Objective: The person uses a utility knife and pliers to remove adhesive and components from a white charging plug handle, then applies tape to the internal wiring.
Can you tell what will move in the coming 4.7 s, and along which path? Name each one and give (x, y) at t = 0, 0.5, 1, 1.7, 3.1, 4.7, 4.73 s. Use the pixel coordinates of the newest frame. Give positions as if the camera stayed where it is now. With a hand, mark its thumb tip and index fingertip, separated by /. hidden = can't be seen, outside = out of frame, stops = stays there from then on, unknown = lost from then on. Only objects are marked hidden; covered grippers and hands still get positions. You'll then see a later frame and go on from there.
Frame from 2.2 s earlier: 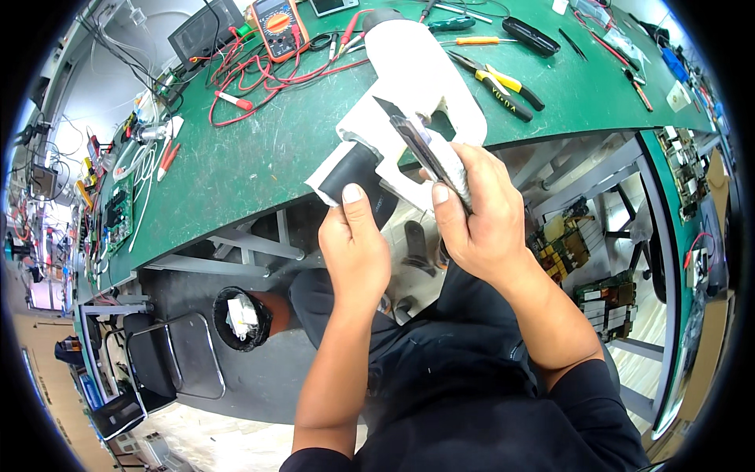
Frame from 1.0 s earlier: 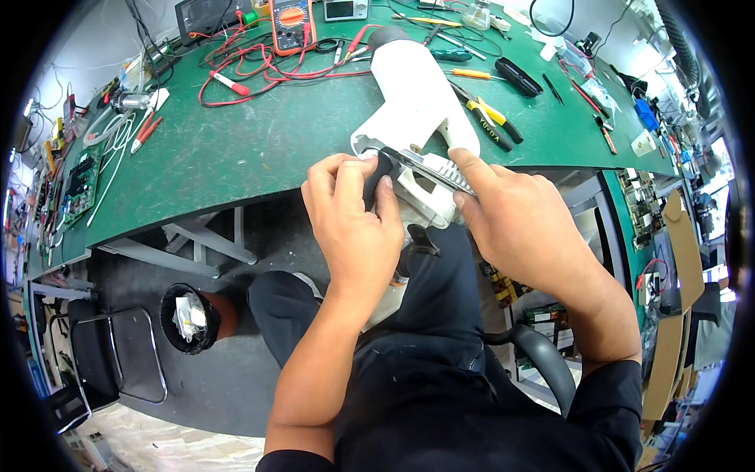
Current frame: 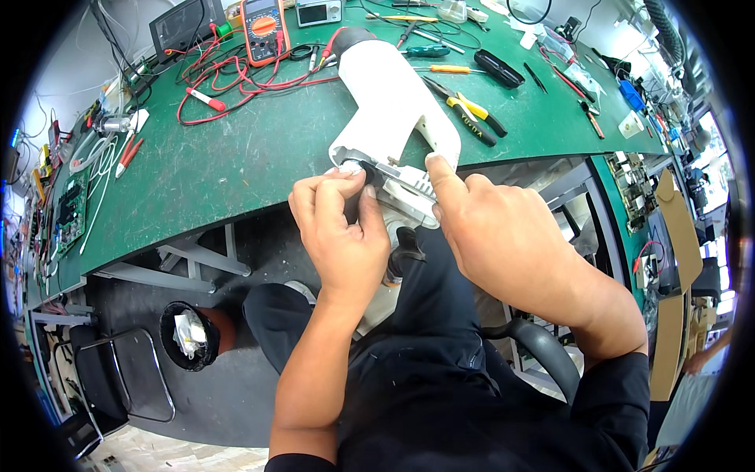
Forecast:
white charging plug handle: (388, 101) (389, 100) (386, 101) (395, 102) (386, 98) (368, 102) (367, 102)
silver utility knife: (407, 178) (407, 178) (411, 178) (412, 179) (422, 177) (414, 181) (413, 181)
left hand: (365, 192)/(358, 182) (367, 191)/(352, 182) (368, 192)/(348, 180) (356, 197)/(335, 175) (367, 196)/(349, 184) (369, 196)/(357, 184) (368, 195)/(357, 184)
right hand: (450, 217)/(442, 164) (453, 215)/(442, 164) (462, 214)/(452, 167) (444, 213)/(440, 167) (451, 200)/(446, 160) (464, 217)/(445, 160) (464, 217)/(445, 160)

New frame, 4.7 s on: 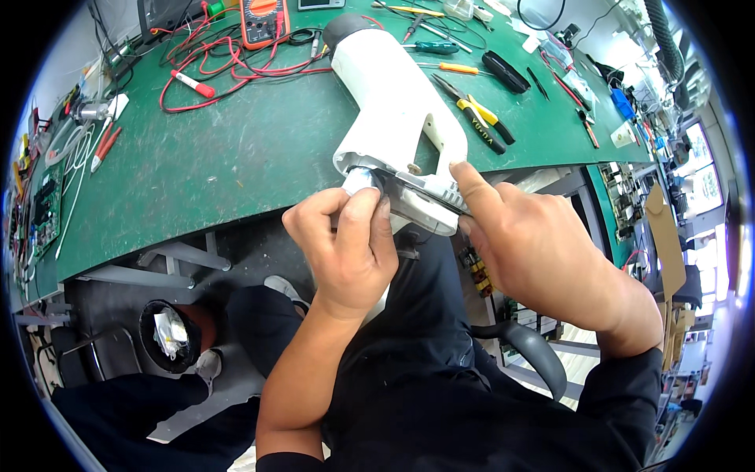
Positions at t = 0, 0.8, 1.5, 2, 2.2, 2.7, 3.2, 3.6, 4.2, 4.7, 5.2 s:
white charging plug handle: (389, 100) (403, 110) (406, 117) (406, 116) (405, 111) (402, 108) stops
silver utility knife: (432, 191) (424, 203) (427, 227) (441, 205) (447, 198) (455, 192) (450, 194) (453, 189) (459, 194) (458, 204) (464, 206)
left hand: (382, 203)/(373, 192) (379, 202)/(342, 197) (383, 226)/(349, 199) (384, 222)/(352, 197) (387, 221)/(354, 197) (390, 225)/(360, 199) (387, 229)/(356, 200) (403, 229)/(355, 207) (410, 222)/(371, 196) stops
right hand: (482, 232)/(467, 172) (470, 259)/(463, 189) (453, 275)/(459, 219) (489, 245)/(476, 186) (493, 234)/(476, 185) (496, 221)/(483, 178) (501, 225)/(491, 193) (504, 213)/(504, 196) (511, 214)/(508, 194) (513, 238)/(502, 201) (508, 237)/(503, 208)

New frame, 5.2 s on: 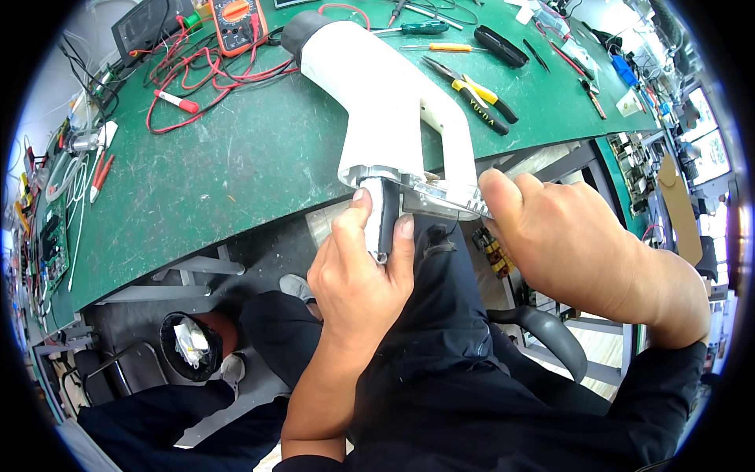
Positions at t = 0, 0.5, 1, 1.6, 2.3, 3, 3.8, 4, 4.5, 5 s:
silver utility knife: (465, 197) (464, 199) (462, 199) (537, 185) (491, 234) (493, 256) (476, 243) (466, 251) (439, 252) (450, 257)
left hand: (407, 219)/(364, 201) (406, 220)/(360, 199) (399, 217)/(357, 197) (382, 213)/(336, 190) (360, 212)/(322, 178) (384, 206)/(320, 185) (387, 209)/(347, 206) (387, 213)/(338, 203) (395, 232)/(306, 194) (380, 232)/(321, 192)
right hand: (515, 227)/(508, 196) (509, 230)/(507, 199) (517, 232)/(513, 205) (556, 232)/(561, 184) (514, 267)/(526, 242) (502, 283)/(512, 250) (473, 265)/(484, 230) (465, 271)/(474, 237) (435, 278)/(445, 242) (449, 282)/(459, 247)

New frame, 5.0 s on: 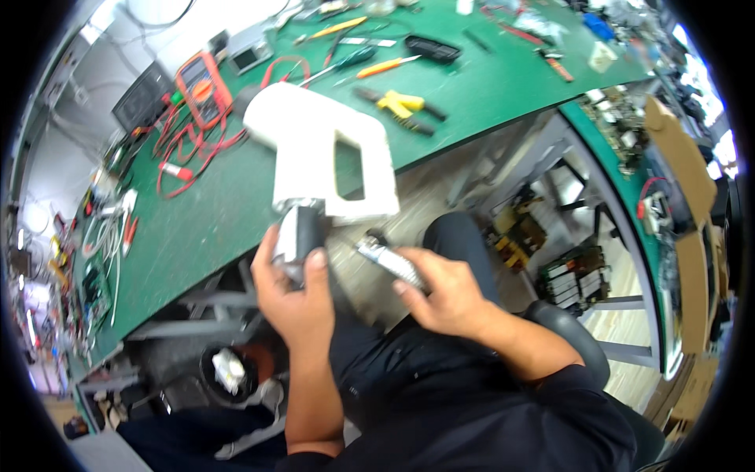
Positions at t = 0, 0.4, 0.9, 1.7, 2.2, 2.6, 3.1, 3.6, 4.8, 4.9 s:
silver utility knife: (392, 262) (401, 255) (436, 248) (480, 228) (476, 220) (452, 217) (440, 211) (398, 222) (359, 224) (358, 225)
left hand: (317, 251)/(273, 229) (294, 251)/(266, 233) (290, 245)/(265, 228) (292, 235)/(266, 229) (301, 236)/(270, 230) (318, 237)/(262, 225) (319, 248)/(278, 226) (336, 259)/(279, 227) (307, 234)/(314, 224) (303, 236)/(312, 221)
right hand: (397, 284)/(398, 252) (409, 281)/(410, 244) (442, 274)/(447, 238) (483, 261)/(495, 220) (482, 253)/(492, 213) (459, 247)/(469, 207) (449, 241)/(455, 200) (408, 245)/(401, 199) (379, 243)/(370, 200) (378, 244)/(369, 201)

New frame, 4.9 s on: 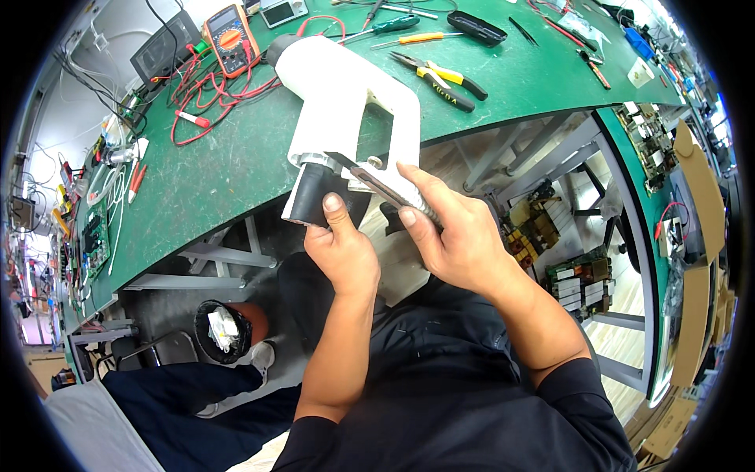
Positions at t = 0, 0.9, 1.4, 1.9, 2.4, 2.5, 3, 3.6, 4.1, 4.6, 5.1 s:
white charging plug handle: (339, 97) (330, 94) (331, 93) (331, 94) (321, 97) (321, 97) (323, 97) (328, 97) stops
silver utility knife: (389, 188) (406, 190) (409, 192) (410, 191) (389, 165) (390, 162) (395, 160) (390, 164) (397, 168) stops
left hand: (327, 191)/(337, 179) (347, 211)/(297, 182) (326, 211)/(315, 197) (336, 231)/(320, 231) (351, 207)/(308, 183) (350, 207)/(314, 181) (347, 200)/(335, 183) (353, 202)/(345, 187) (348, 217)/(348, 189) (349, 218)/(348, 188) (349, 200)/(345, 189)
right hand: (407, 211)/(404, 165) (419, 209)/(415, 159) (418, 216)/(416, 162) (420, 215)/(418, 160) (424, 186)/(396, 137) (424, 179)/(397, 133) (438, 177)/(403, 131) (429, 185)/(401, 137) (448, 196)/(408, 141) (447, 198)/(411, 141) (452, 202)/(415, 145)

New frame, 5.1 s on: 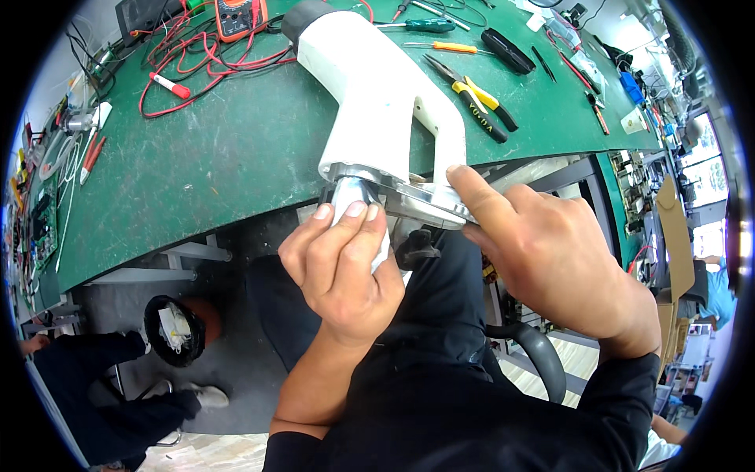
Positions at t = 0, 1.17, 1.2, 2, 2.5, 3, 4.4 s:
white charging plug handle: (376, 93) (390, 92) (398, 92) (397, 96) (375, 90) (371, 90) (349, 92)
silver utility knife: (436, 198) (519, 176) (521, 172) (450, 169) (383, 190) (385, 151) (404, 130)
left hand: (370, 224)/(376, 215) (365, 234)/(336, 204) (358, 236)/(334, 207) (358, 225)/(346, 194) (267, 202)/(258, 161) (271, 188)/(258, 170) (287, 201)/(276, 162)
right hand: (488, 242)/(466, 177) (525, 209)/(529, 157) (523, 205)/(529, 155) (452, 196)/(461, 155) (391, 222)/(396, 176) (393, 186)/(393, 155) (407, 158)/(405, 141)

